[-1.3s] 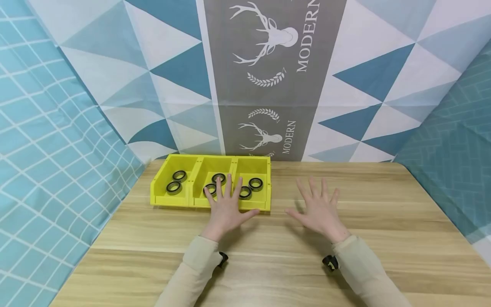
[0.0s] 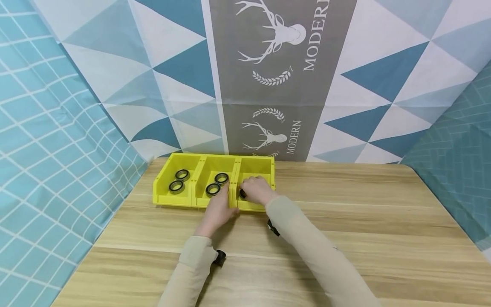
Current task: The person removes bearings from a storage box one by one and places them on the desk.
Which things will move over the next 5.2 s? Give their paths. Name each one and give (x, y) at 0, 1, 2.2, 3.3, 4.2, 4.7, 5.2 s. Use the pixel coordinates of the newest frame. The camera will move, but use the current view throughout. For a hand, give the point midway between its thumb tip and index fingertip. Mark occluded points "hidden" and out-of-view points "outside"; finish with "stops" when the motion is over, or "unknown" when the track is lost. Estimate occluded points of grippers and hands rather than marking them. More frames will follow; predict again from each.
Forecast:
black ring bearing: (245, 193) (246, 192) (252, 186) (265, 185) (281, 186) (288, 190) (293, 195)
right hand: (239, 195) (239, 193) (243, 189) (256, 187) (272, 187) (280, 190) (284, 196)

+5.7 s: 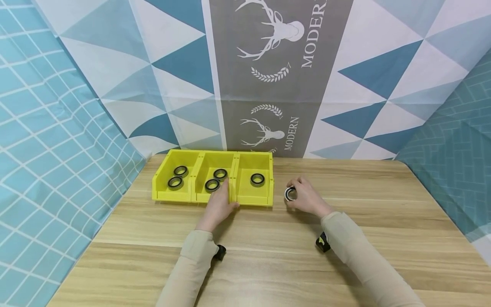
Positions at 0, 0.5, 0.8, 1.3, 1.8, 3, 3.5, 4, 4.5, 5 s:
right hand: (284, 196) (286, 198) (286, 200) (285, 201) (286, 201) (274, 171) (248, 169) (242, 177) (244, 180) (244, 181)

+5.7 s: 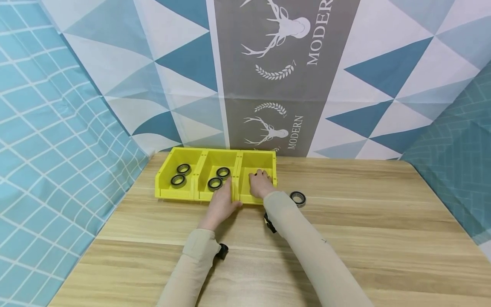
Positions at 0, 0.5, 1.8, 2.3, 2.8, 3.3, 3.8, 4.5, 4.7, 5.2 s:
black ring bearing: hidden hidden (251, 180) (251, 180) (250, 180) (250, 177) (255, 172) (273, 165) (281, 166) (298, 170)
right hand: (246, 181) (245, 184) (245, 188) (242, 186) (240, 184) (239, 179) (244, 175) (263, 166) (271, 167) (289, 172)

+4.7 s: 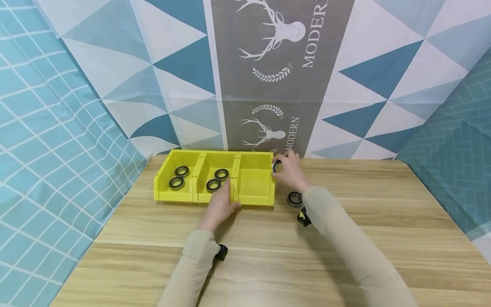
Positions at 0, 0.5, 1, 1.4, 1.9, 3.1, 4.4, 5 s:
black ring bearing: (278, 167) (296, 171) (307, 179) (310, 188) (314, 194) (317, 198) hidden (321, 200)
left hand: (230, 191) (230, 191) (229, 191) (230, 191) (230, 191) (230, 191) (227, 188) (216, 181)
right hand: (269, 168) (287, 172) (298, 181) (302, 190) (307, 196) (310, 200) (298, 178) (267, 177)

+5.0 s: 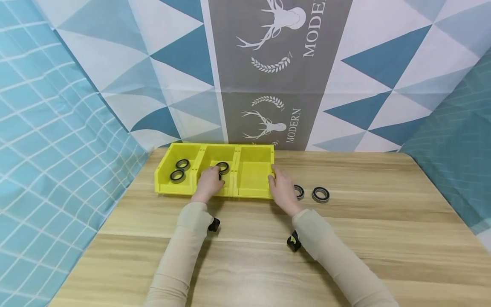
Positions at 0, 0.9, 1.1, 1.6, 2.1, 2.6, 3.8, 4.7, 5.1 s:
black ring bearing: (217, 177) hidden hidden hidden hidden hidden (216, 174) (219, 186) (226, 195)
left hand: (216, 175) (214, 177) (214, 176) (214, 176) (214, 175) (215, 175) (217, 173) (219, 185) (226, 196)

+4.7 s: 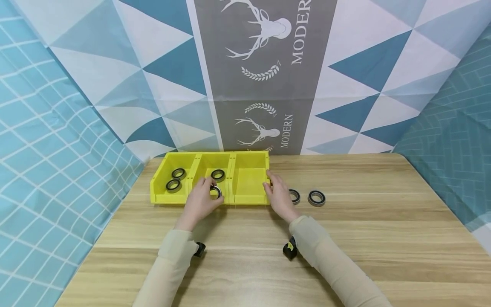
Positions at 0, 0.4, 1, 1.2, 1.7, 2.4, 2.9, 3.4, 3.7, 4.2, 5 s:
black ring bearing: (214, 193) (221, 202) (229, 214) (231, 215) (235, 220) (237, 222) stops
left hand: (214, 192) (222, 203) (231, 217) (234, 219) (236, 224) (237, 227) (238, 227) (238, 226) (229, 210) (214, 181) (217, 175)

